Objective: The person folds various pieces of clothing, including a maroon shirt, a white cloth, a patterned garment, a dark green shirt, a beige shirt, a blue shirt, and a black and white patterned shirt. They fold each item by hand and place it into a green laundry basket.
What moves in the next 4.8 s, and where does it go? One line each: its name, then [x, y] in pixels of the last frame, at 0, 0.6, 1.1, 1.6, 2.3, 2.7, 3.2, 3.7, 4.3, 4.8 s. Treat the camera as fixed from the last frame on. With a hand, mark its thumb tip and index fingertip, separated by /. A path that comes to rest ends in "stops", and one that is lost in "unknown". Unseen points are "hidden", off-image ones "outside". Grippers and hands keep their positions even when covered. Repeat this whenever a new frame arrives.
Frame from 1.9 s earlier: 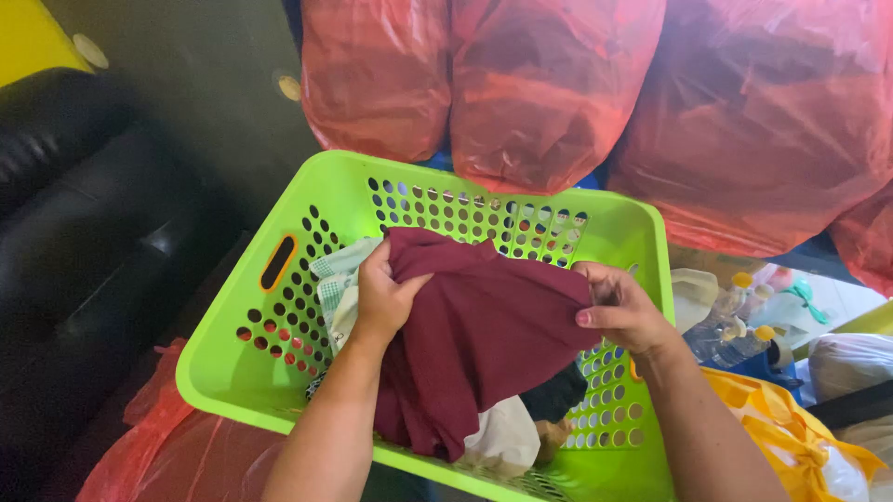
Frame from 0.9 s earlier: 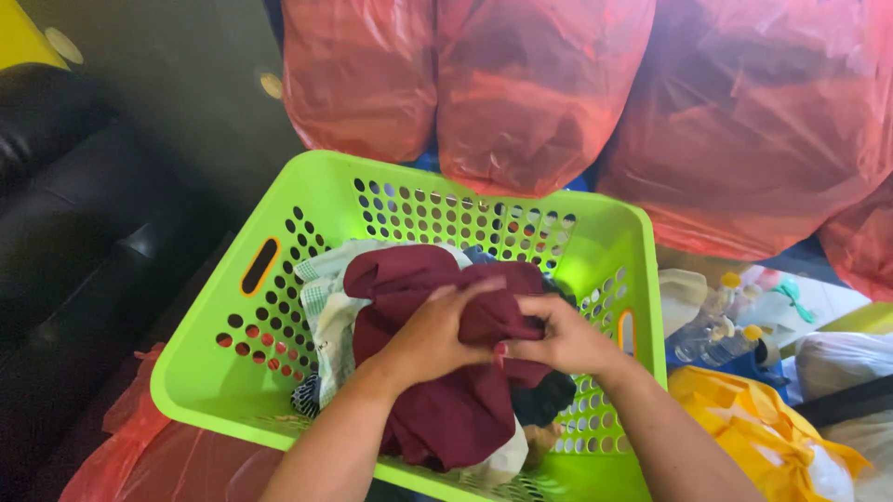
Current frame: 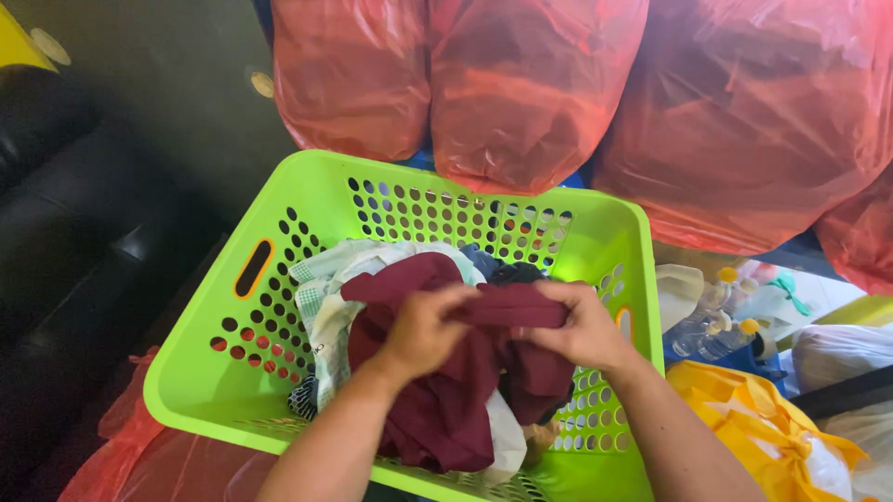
maroon shirt: [453, 356] [446, 347] [442, 359] [469, 344] [432, 331] [452, 340] [490, 341] [486, 347] [464, 334] [454, 339]
left hand: [469, 329]/[483, 295] [445, 303]/[396, 210] [441, 302]/[452, 275] [424, 268]/[424, 278] [333, 248]/[364, 246] [446, 328]/[397, 260] [442, 266]/[446, 256] [417, 310]/[386, 244] [416, 254]/[424, 243] [539, 364]/[474, 298]
right hand: [513, 344]/[513, 319] [553, 271]/[548, 259] [514, 374]/[497, 291] [569, 294]/[553, 291] [488, 353]/[494, 324] [526, 286]/[519, 272] [539, 360]/[553, 228] [563, 265]/[559, 256] [509, 332]/[518, 233] [535, 270]/[526, 233]

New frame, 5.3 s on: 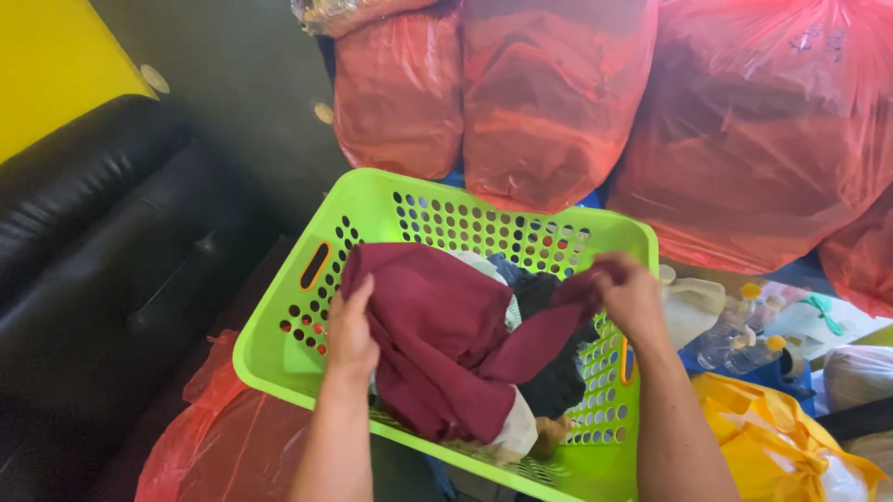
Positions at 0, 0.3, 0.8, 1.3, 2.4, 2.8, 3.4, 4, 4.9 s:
maroon shirt: [444, 335] [462, 342] [458, 337] [508, 340] [482, 328] [499, 361] [499, 344] [501, 347] [517, 342]
left hand: [366, 276]/[359, 270] [423, 295]/[425, 265] [434, 260]/[418, 250] [451, 297]/[422, 253] [400, 244]/[400, 249] [511, 328]/[518, 297] [472, 286]/[476, 261] [435, 352]/[429, 302] [419, 358]/[434, 341]
right hand: [594, 277]/[591, 260] [505, 346]/[518, 281] [469, 356]/[474, 353] [599, 264]/[589, 261] [580, 305]/[571, 282] [570, 291]/[562, 268] [580, 279]/[574, 262] [632, 266]/[641, 261] [601, 273]/[601, 242]

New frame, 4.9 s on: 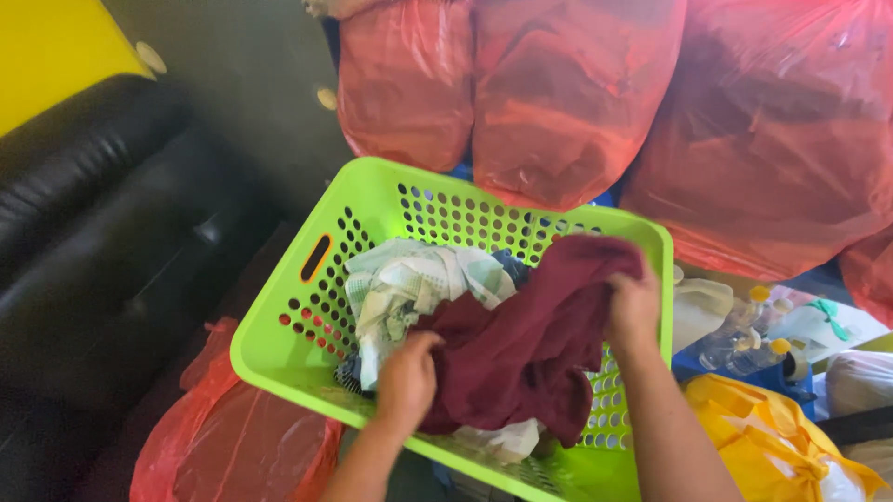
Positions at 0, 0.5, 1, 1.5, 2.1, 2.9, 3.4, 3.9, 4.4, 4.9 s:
maroon shirt: [523, 346] [540, 330] [518, 334] [521, 355] [552, 322] [552, 330] [521, 329] [461, 348] [505, 325] [476, 329]
left hand: [422, 359]/[438, 341] [523, 401]/[494, 341] [418, 271]/[430, 257] [523, 296]/[487, 273] [467, 326]/[484, 315] [504, 348]/[496, 300] [434, 327]/[453, 320] [362, 296]/[393, 294] [374, 278]/[395, 283] [441, 317]/[431, 294]
right hand: [612, 277]/[613, 245] [610, 278]/[620, 252] [633, 276]/[646, 255] [545, 292]/[546, 266] [644, 264]/[645, 243] [609, 258]/[595, 228] [595, 199]/[597, 187] [536, 328]/[527, 296] [618, 266]/[612, 248] [535, 282]/[550, 238]

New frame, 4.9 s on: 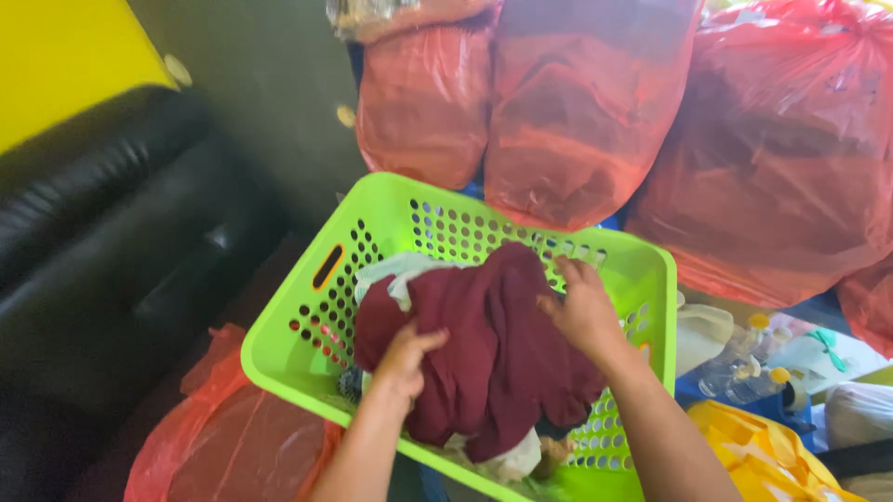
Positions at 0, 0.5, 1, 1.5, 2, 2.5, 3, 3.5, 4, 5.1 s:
maroon shirt: [481, 346] [473, 351] [462, 353] [481, 355] [473, 352] [486, 331] [469, 345] [480, 343] [464, 321] [599, 334]
left hand: [448, 332]/[438, 309] [456, 307]/[412, 270] [513, 351]/[523, 344] [467, 355]/[446, 294] [470, 337]/[466, 309] [468, 312]/[449, 292] [433, 331]/[422, 332] [471, 384]/[428, 330] [424, 308]/[462, 299] [545, 344]/[557, 326]
right hand: [542, 302]/[557, 260] [493, 334]/[502, 310] [504, 356]/[486, 330] [473, 356]/[472, 311] [507, 362]/[507, 303] [573, 302]/[555, 273] [492, 369]/[509, 274] [524, 330]/[526, 303] [511, 367]/[527, 260] [633, 275]/[669, 251]

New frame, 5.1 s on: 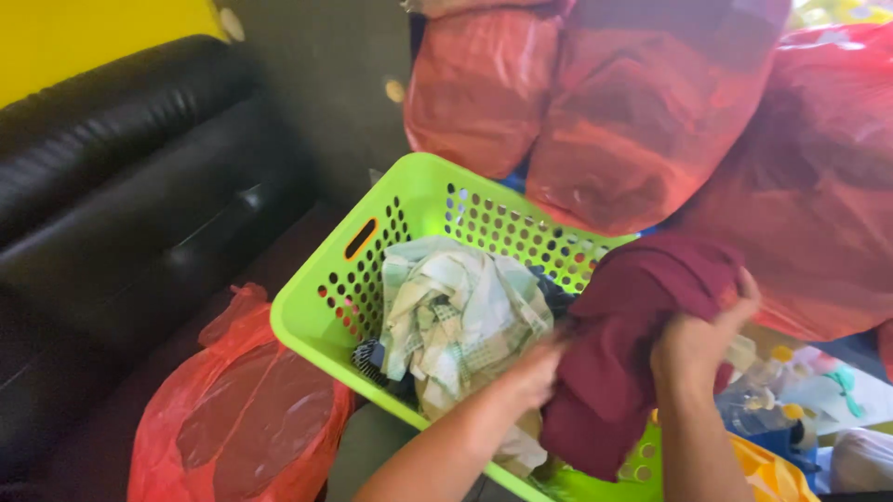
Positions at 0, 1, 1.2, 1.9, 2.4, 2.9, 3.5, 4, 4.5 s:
maroon shirt: [635, 342] [572, 357] [573, 341] [548, 351] [255, 101] [118, 316] [259, 304] stops
white and green patterned cloth: [453, 328] [466, 338] [461, 330] [487, 313] [205, 250] [203, 397] [273, 409] [251, 406] [251, 406]
bunch of black-and-white patterned, blue and dark clothes: [551, 296] [551, 296] [551, 296] [551, 296] [551, 296] [551, 296] [551, 296] [456, 332] [472, 316]
left hand: [581, 344]/[594, 327] [475, 313]/[428, 252] [478, 337]/[451, 289] [481, 260]/[462, 223] [328, 297]/[282, 239] [252, 425]/[211, 388] [298, 427]/[267, 410] [436, 347]/[432, 320] [428, 375]/[432, 322]
right hand: [692, 287]/[736, 267] [513, 355]/[546, 295] [495, 365]/[519, 299] [522, 282]/[525, 256] [272, 219]/[272, 181] [242, 337]/[241, 334] [284, 398]/[265, 364] [455, 336]/[428, 289] [443, 340]/[433, 324]

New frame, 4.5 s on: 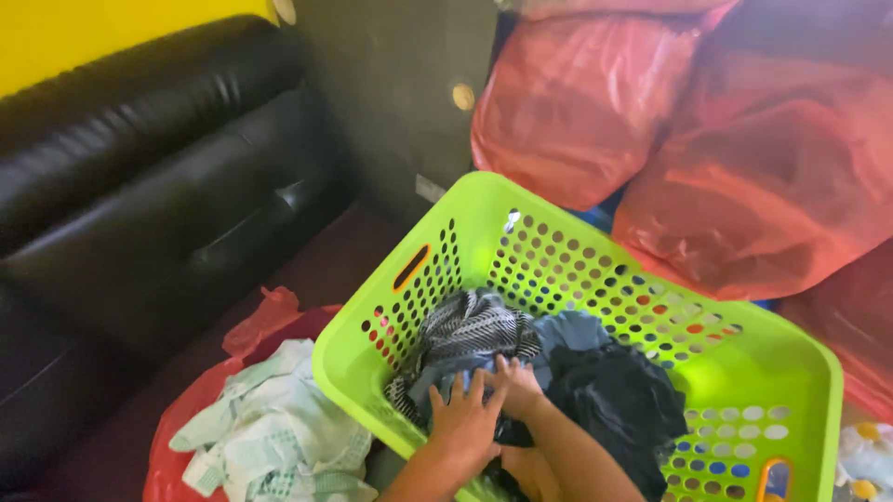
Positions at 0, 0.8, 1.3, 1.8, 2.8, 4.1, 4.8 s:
bunch of black-and-white patterned, blue and dark clothes: [537, 374] [539, 491] [505, 386] [442, 411] [290, 418] outside [245, 449]
left hand: [494, 449]/[500, 384] [492, 405]/[453, 330] [468, 402]/[418, 336] [413, 363]/[347, 318] [244, 489]/[153, 498] [224, 478]/[217, 449] [300, 442]/[280, 394]
right hand: [494, 390]/[482, 369] [575, 423]/[595, 281] [589, 385]/[595, 349] [579, 318]/[580, 283] [302, 461]/[313, 439] [184, 471]/[186, 456] [290, 482]/[262, 455]

